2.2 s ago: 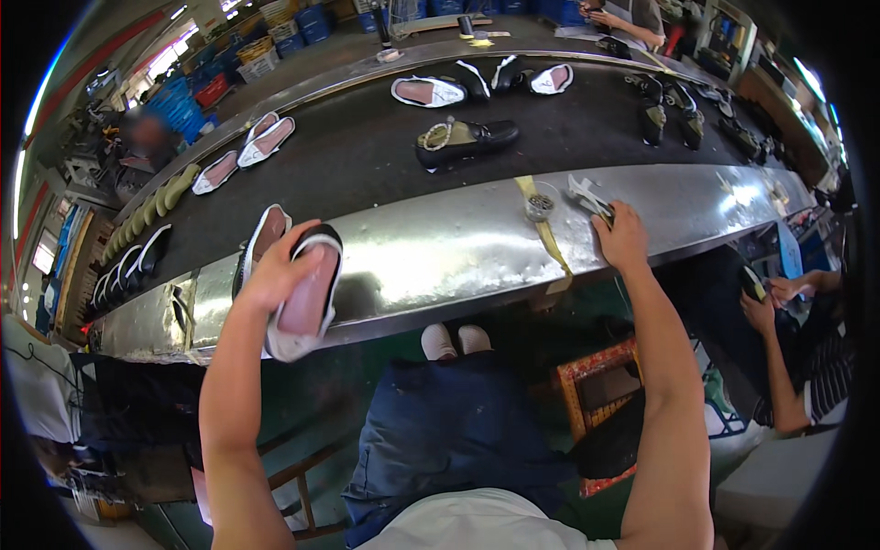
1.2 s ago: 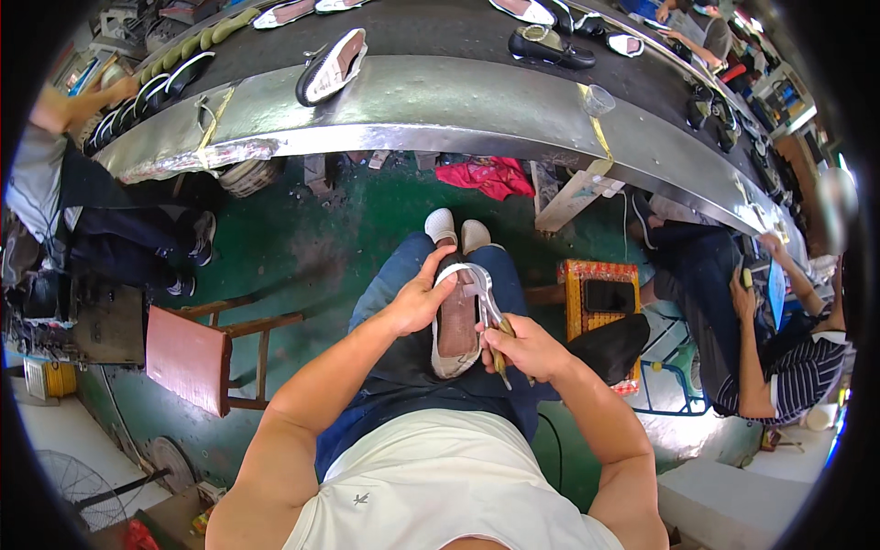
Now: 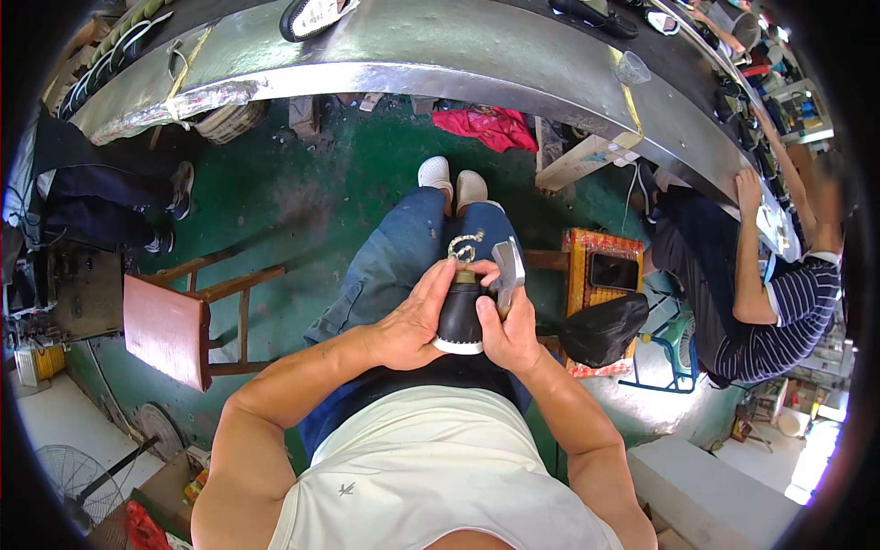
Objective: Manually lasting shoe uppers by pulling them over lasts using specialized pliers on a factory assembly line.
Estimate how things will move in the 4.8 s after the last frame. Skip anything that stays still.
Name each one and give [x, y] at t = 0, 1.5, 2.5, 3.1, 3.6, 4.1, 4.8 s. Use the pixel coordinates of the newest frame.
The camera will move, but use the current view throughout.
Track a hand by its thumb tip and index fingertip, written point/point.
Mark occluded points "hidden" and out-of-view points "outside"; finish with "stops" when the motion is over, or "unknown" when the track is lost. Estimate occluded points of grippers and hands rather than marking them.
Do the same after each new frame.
black loafer on a last: [462, 311] [490, 268] [477, 303] [470, 303] [453, 290] [452, 294] [457, 289]
metal lasting pliers: [507, 279] [499, 365] [499, 365] [499, 365] [499, 365] [499, 365] [572, 317]
left hand: [459, 341]/[452, 259] [468, 250]/[501, 246] [462, 329]/[457, 251] [464, 328]/[449, 265] [443, 269]/[446, 272] [446, 277]/[428, 289] [446, 278]/[433, 285]
right hand: [478, 299]/[486, 278] [522, 269]/[475, 269] [493, 306]/[486, 252] [479, 305]/[487, 247] unknown

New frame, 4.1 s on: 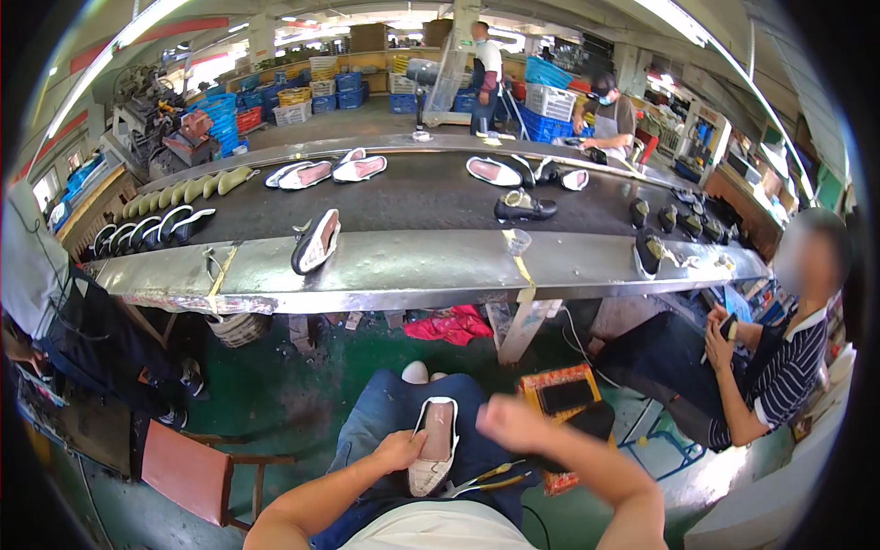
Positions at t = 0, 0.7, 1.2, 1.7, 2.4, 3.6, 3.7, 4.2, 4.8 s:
black loafer on a last: [433, 446] [436, 441] [423, 445] [433, 446] [420, 442] [432, 444] [432, 443] [446, 439] [450, 452]
metal lasting pliers: [484, 483] [507, 419] [424, 333] [470, 430] [449, 484] [478, 473] [476, 464] [480, 460] [467, 466]
left hand: [425, 432]/[415, 446] [425, 432]/[419, 444] [409, 437]/[405, 447] [419, 457]/[428, 450] [410, 454]/[420, 446] [432, 461]/[439, 437] [429, 463]/[432, 438] [438, 480]/[414, 440] [428, 463]/[425, 449]
right hand: [492, 413]/[501, 424] [544, 403]/[504, 442] [436, 375]/[427, 367] [457, 454]/[481, 443] [501, 121]/[494, 248] [487, 490]/[478, 488] [481, 487]/[477, 485] [499, 473]/[492, 457] [490, 477]/[493, 464]

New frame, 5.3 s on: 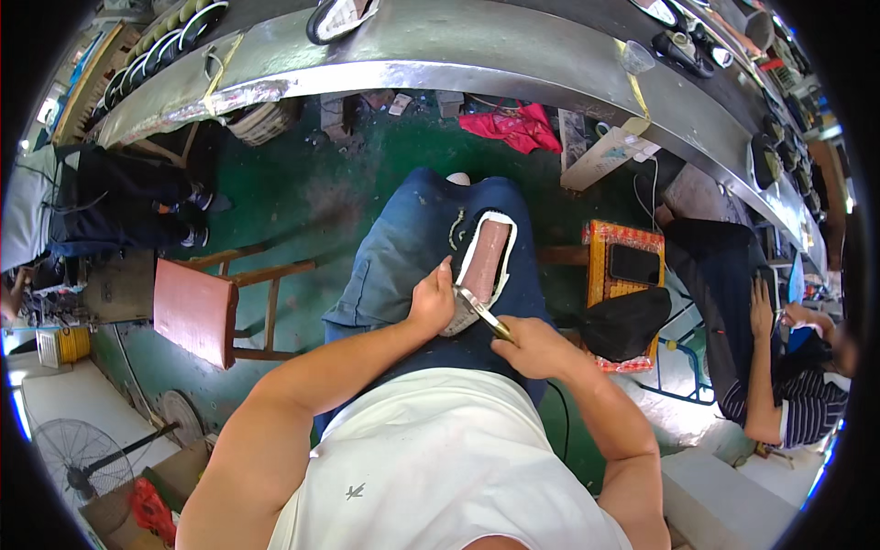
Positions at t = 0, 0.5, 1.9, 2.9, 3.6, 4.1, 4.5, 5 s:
black loafer on a last: [480, 269] [480, 275] [486, 283] [468, 298] [498, 294] [474, 279] [482, 280] [487, 285]
metal lasting pliers: [487, 316] [502, 272] [507, 291] [550, 310] [521, 316] [486, 294] [498, 312] [513, 270]
left hand: [444, 264]/[447, 258] [463, 286]/[462, 258] [464, 310]/[445, 276] [506, 262]/[493, 227] [482, 292]/[479, 288] [457, 252]/[474, 254] [478, 261]/[477, 249] [494, 271]/[478, 259]
right hand: [497, 345]/[504, 334] [514, 297]/[520, 286] [516, 304]/[523, 307] [546, 329]/[540, 331] [534, 336]/[536, 331] [495, 315]/[506, 316] [501, 326]/[489, 333] [532, 279]/[530, 290]

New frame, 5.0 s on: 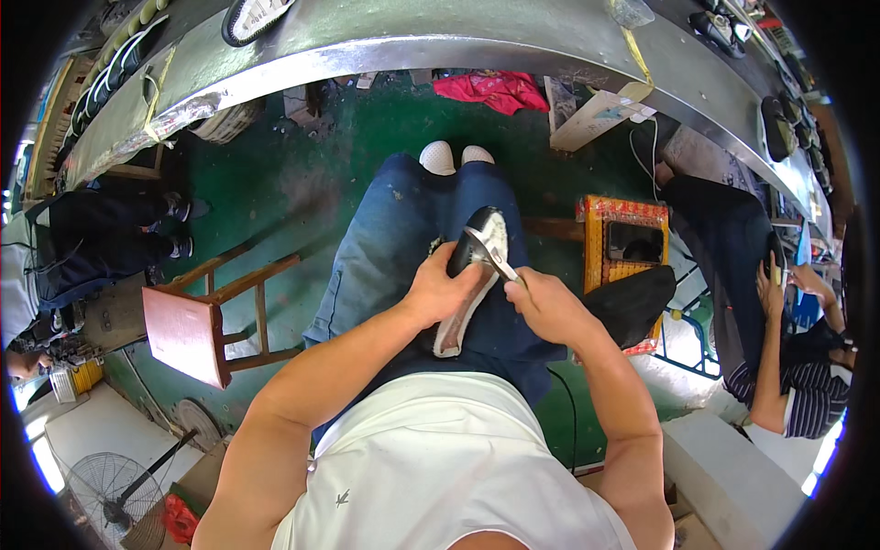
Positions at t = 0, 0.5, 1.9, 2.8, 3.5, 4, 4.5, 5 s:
black loafer on a last: [470, 280] [460, 279] [475, 283] [481, 283] [455, 263] outside outside outside
black loafer on a last: [257, 16] [257, 16] [257, 16] [257, 16] [257, 16] [257, 16] [257, 16] outside
metal lasting pliers: [498, 263] [502, 318] [496, 335] [513, 263] [559, 199] [512, 21] [505, 23] [504, 18]
left hand: [476, 266]/[459, 250] [471, 261]/[461, 252] [468, 303]/[452, 255] [468, 319]/[447, 251] [442, 232]/[452, 237] outside outside outside
right hand: [517, 279]/[517, 287] [511, 340]/[516, 322] [506, 358]/[518, 335] [518, 285]/[523, 298] [562, 226]/[575, 215] [526, 37]/[546, 25] [521, 38]/[540, 18] [519, 38]/[538, 18]

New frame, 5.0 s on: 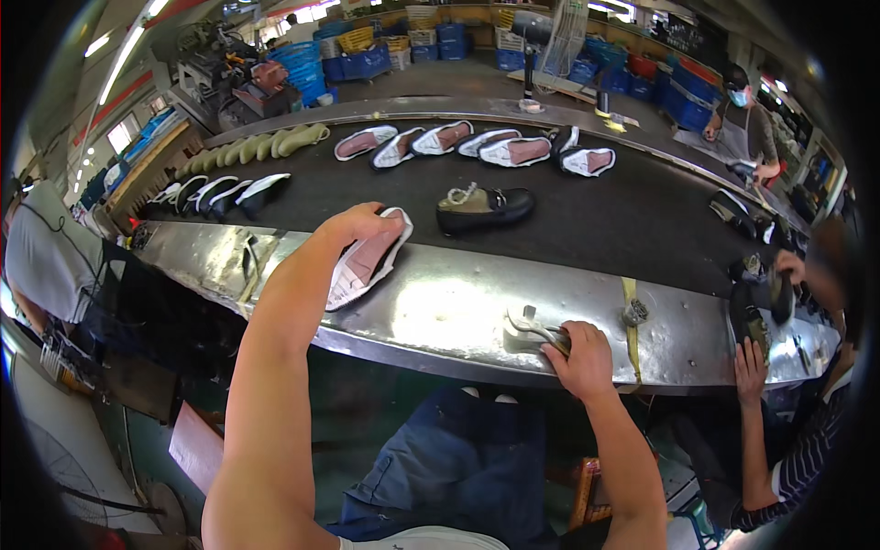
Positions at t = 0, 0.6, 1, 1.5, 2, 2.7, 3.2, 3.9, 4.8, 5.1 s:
black loafer on a last: [367, 258] [439, 529] [451, 538] [443, 533] [447, 523] [450, 536] outside [460, 524] [472, 520] [471, 527]
metal lasting pliers: [539, 331] [484, 468] [534, 465] [480, 532] [485, 513] [517, 545] [491, 534] [473, 509] [476, 546] [473, 540]
left hand: [398, 223]/[388, 218] [456, 499]/[457, 454] [462, 514]/[476, 483] [455, 498]/[463, 471] [457, 483]/[465, 461] outside/[448, 509] outside/[449, 543] [451, 540]/[454, 494] [447, 546]/[452, 500] [447, 516]/[466, 508]
right hand: [546, 351]/[564, 330] [462, 504]/[485, 469] [511, 481]/[512, 478] [468, 546]/[464, 541] [472, 526]/[478, 533] outside/[494, 548] [463, 547]/[472, 535] [460, 546]/[482, 508] outside/[493, 541] outside

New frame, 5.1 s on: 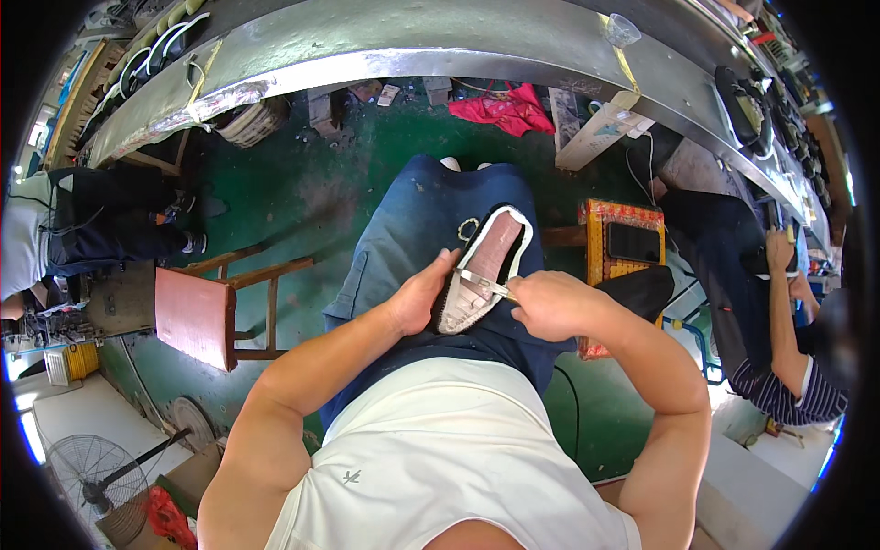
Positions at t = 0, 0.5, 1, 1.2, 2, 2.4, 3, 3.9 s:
black loafer on a last: [484, 269] [474, 255] [474, 256] [480, 256] [477, 240] [477, 270] [492, 271] [476, 252]
metal lasting pliers: [491, 286] [494, 289] [520, 266] [503, 234] [546, 274] [540, 279] [528, 268] [506, 261]
left hand: [453, 257]/[471, 254] [436, 241]/[446, 243] [464, 267]/[472, 233] [473, 276]/[480, 235] [444, 282]/[440, 213] [488, 244]/[471, 212] [487, 262]/[471, 267] [476, 235]/[465, 226]
right hand: [522, 316]/[521, 301] [505, 318]/[508, 300] [528, 296]/[537, 296] [512, 254]/[520, 255] [550, 284]/[537, 295] [535, 315]/[537, 306] [541, 301]/[547, 301] [495, 279]/[492, 291]

